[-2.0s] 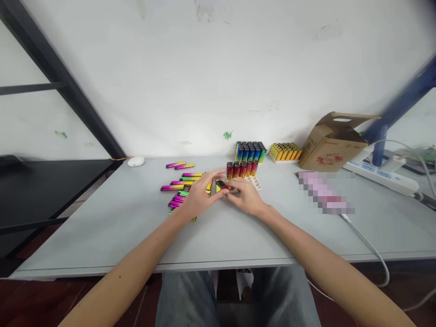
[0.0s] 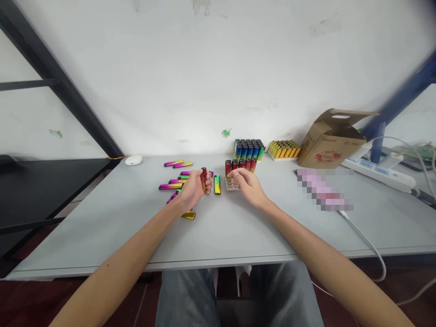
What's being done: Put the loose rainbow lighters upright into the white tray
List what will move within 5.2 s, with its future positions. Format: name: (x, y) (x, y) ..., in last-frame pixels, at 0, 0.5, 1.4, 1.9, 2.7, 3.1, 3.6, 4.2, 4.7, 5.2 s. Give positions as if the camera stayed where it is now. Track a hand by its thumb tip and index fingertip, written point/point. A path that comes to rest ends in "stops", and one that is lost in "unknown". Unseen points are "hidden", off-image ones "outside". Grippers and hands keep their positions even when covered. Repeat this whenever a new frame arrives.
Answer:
red-gold gradient lighter: (204, 180) (208, 181) (214, 178) (221, 185) (249, 168) stops
red-gold gradient lighter: hidden hidden hidden hidden hidden hidden hidden (192, 185) (212, 181) (220, 183)
left hand: (205, 171)/(207, 179) (208, 174)/(210, 181) (222, 179)/(221, 179) (232, 195)/(229, 198) (201, 176)/(201, 176) (196, 174)/(198, 174) (198, 189)/(197, 187) (201, 191)/(195, 190) (211, 181)/(207, 172) (224, 188)/(214, 162)
right hand: (234, 172)/(229, 178) (234, 173)/(228, 179) (238, 169)/(229, 173) (223, 182)/(223, 180) (252, 167)/(250, 163) (251, 167)/(249, 163) (253, 165)/(248, 161) (231, 187)/(224, 187) (223, 191)/(220, 181) (221, 190)/(222, 188)

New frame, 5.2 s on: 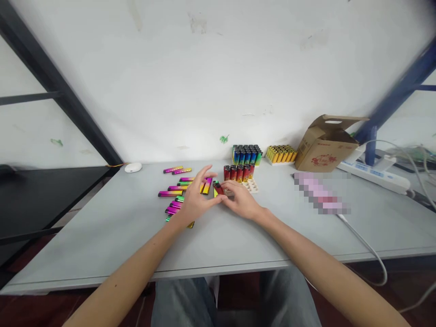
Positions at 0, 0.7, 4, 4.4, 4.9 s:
red-gold gradient lighter: (219, 189) (245, 182) (205, 188) stops
left hand: (223, 194)/(213, 168) (211, 182)/(214, 184) (204, 176)/(209, 187) (208, 178)/(210, 187) (211, 177)/(211, 186)
right hand: (220, 196)/(221, 193) (246, 170)/(233, 171) unknown

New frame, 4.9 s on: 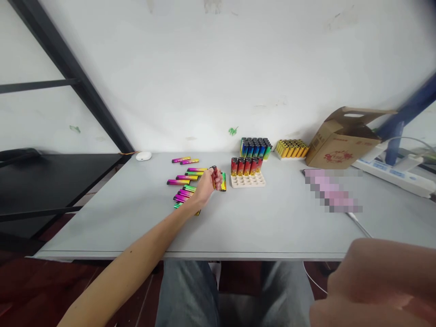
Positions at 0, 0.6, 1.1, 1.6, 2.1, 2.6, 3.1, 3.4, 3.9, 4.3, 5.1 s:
red-gold gradient lighter: (214, 177) (213, 173) (229, 167) (255, 158) (266, 163) (260, 162) stops
left hand: (218, 167)/(218, 177) (213, 169)/(220, 172) (229, 173)/(219, 158) (229, 176)/(220, 158) (222, 173)/(225, 170) (212, 170)/(216, 170) (208, 175)/(210, 174) (209, 177)/(213, 177) (215, 176)/(218, 179) (221, 180)/(225, 181) (236, 196)/(237, 182)

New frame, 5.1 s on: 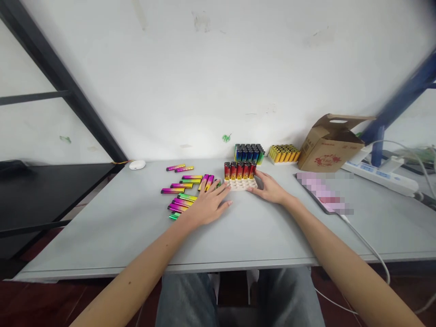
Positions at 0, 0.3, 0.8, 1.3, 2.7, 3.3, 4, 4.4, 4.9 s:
magenta-gold gradient lighter: (203, 183) (203, 183) (203, 183) hidden (203, 177) (213, 182) (242, 182) (244, 175) (248, 174)
left hand: (231, 203)/(232, 189) (230, 201)/(232, 189) (230, 201)/(233, 189) (216, 186)/(222, 180) (206, 179)/(209, 168) (222, 180)/(213, 164) (204, 171)/(210, 164) (208, 174)/(217, 174) (212, 177)/(220, 183)

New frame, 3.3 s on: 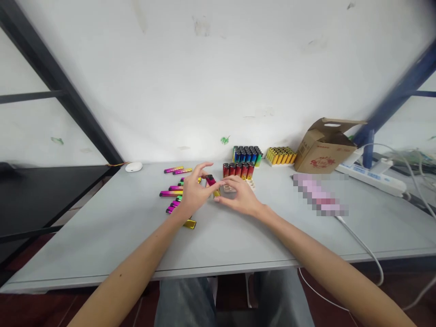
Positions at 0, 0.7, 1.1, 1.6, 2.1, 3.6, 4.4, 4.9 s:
magenta-gold gradient lighter: (213, 184) (242, 184) (243, 177) (248, 176) (244, 181) (240, 176) (229, 177) (226, 176)
left hand: (222, 182)/(213, 166) (203, 173)/(209, 166) (208, 176)/(217, 176) (211, 179)/(219, 185) (213, 181)/(221, 185) (204, 170)/(212, 174) (209, 186)/(207, 189) (211, 190)/(209, 194)
right hand: (216, 198)/(218, 189) (236, 172)/(238, 177) (244, 164)/(241, 181) (248, 167)/(250, 181) (244, 173)/(246, 183) (238, 170)/(233, 168) (229, 178)/(230, 172) (231, 178)/(229, 168)

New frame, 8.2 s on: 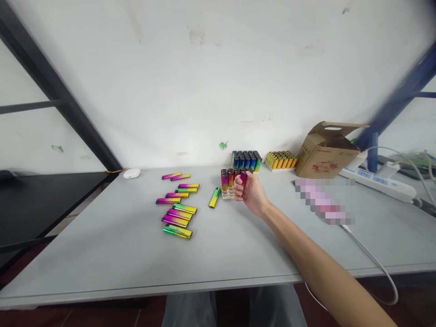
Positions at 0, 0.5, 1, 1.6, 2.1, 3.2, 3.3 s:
magenta-gold gradient lighter: (243, 181) (245, 181) (243, 179) (243, 180) (237, 181) (230, 183) (230, 183)
right hand: (243, 172)/(241, 183) (245, 172)/(245, 182) (244, 169)/(240, 183) (242, 172)/(241, 182) (235, 175)/(234, 179) (236, 182)/(234, 172) (238, 181)/(236, 170)

